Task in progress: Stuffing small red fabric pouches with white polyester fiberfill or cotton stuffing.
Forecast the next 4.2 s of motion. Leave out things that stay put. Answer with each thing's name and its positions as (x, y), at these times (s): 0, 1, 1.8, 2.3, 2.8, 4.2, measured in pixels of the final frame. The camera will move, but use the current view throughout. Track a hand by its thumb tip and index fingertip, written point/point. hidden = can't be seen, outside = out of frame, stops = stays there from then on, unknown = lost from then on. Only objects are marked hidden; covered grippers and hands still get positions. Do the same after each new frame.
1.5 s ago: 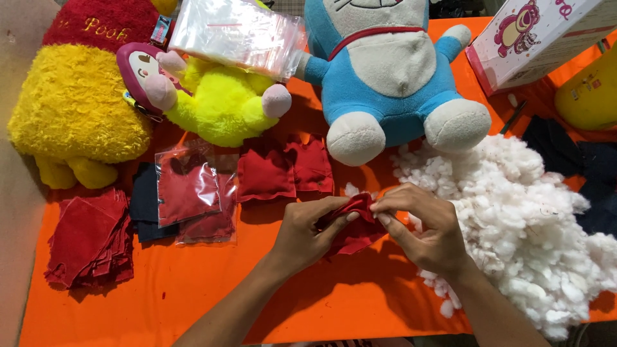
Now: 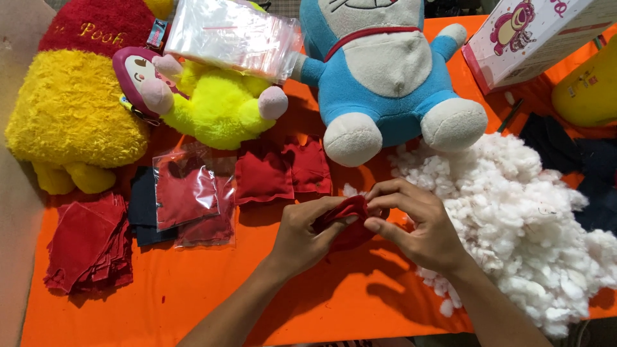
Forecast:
small red fabric pouch: (348, 223) (349, 219) (347, 212) (349, 211) (353, 201) (363, 207)
left hand: (352, 217)/(357, 201) (354, 216)/(357, 203) (357, 218)/(356, 194) (353, 212)/(353, 197) (349, 209)/(338, 172) (355, 221)/(360, 192)
right hand: (366, 218)/(364, 208) (372, 211)/(360, 205) (369, 212)/(359, 199) (371, 210)/(361, 209) (377, 207)/(376, 195) (371, 223)/(358, 210)

